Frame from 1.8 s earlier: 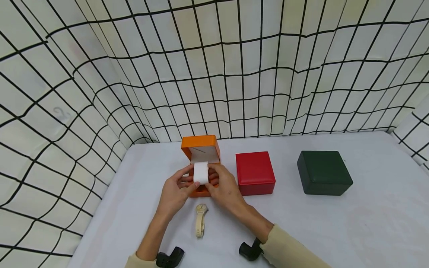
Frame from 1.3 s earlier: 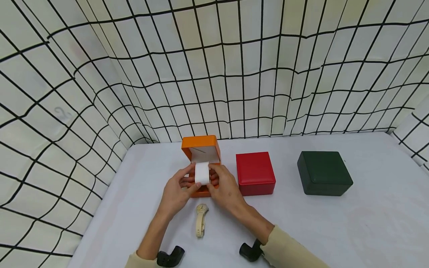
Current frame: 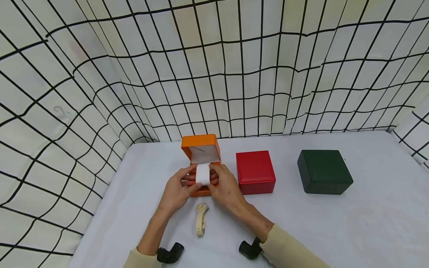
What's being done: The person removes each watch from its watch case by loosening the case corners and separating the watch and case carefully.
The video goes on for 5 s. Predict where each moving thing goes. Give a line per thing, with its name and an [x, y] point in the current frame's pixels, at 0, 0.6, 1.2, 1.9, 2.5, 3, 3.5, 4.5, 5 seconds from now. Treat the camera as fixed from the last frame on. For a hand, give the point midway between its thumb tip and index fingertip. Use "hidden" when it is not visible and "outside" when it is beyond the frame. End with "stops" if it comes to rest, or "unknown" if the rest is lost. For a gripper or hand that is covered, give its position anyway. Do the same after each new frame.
left hand: [191, 174] [192, 174] [192, 175] [192, 176] [192, 170] [208, 170] [222, 178] [232, 180] [232, 179]
right hand: [200, 176] [200, 175] [200, 177] [201, 176] [204, 171] [225, 161] [244, 161] [250, 169] [251, 172]

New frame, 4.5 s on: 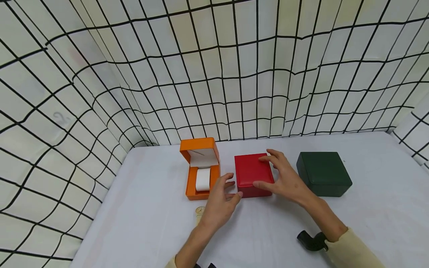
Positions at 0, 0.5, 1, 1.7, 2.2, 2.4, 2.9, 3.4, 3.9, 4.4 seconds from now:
right hand: [248, 172] [249, 175] [250, 174] [250, 174] [249, 171] [250, 170] [250, 166] [250, 161] [249, 156] [249, 153]

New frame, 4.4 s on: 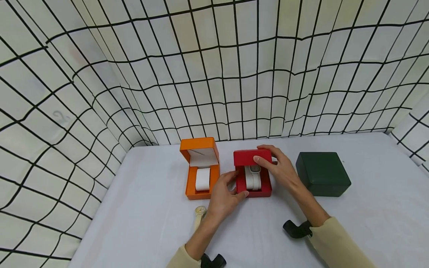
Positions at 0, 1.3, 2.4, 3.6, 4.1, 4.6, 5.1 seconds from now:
right hand: [249, 153] [248, 147] [248, 141] [248, 137] [254, 142] [257, 152] [251, 165]

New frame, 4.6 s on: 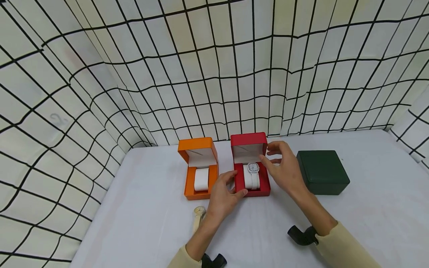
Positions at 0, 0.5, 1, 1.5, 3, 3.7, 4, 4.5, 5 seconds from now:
right hand: [255, 152] [249, 165] [245, 172] [241, 174] [240, 175] [241, 172] [241, 171] stops

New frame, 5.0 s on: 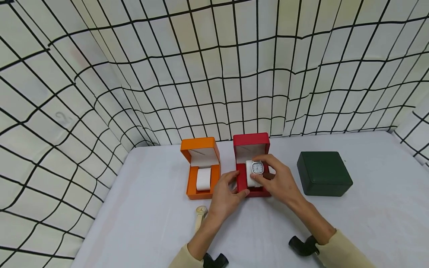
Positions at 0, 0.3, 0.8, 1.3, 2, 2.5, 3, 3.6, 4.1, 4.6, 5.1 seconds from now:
left hand: [236, 180] [236, 180] [231, 175] [237, 169] [239, 166] [241, 171] [241, 173] stops
right hand: [244, 168] [244, 168] [246, 167] [246, 167] [245, 172] [241, 176] stops

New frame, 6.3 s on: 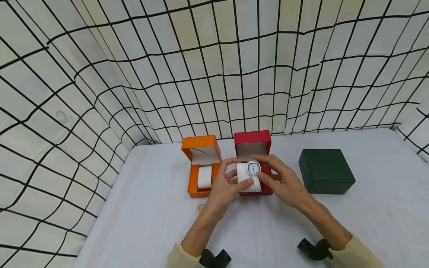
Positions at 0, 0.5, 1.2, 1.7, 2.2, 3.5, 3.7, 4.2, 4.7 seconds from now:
white wristwatch: [254, 170] [255, 172] [257, 172] [258, 174] [258, 182] [258, 199] [257, 202] [257, 208] [255, 212]
left hand: [238, 170] [238, 170] [235, 168] stops
right hand: [246, 167] [248, 168] [250, 167] [251, 170] [251, 179] [250, 194] [250, 198] [250, 204] [247, 208]

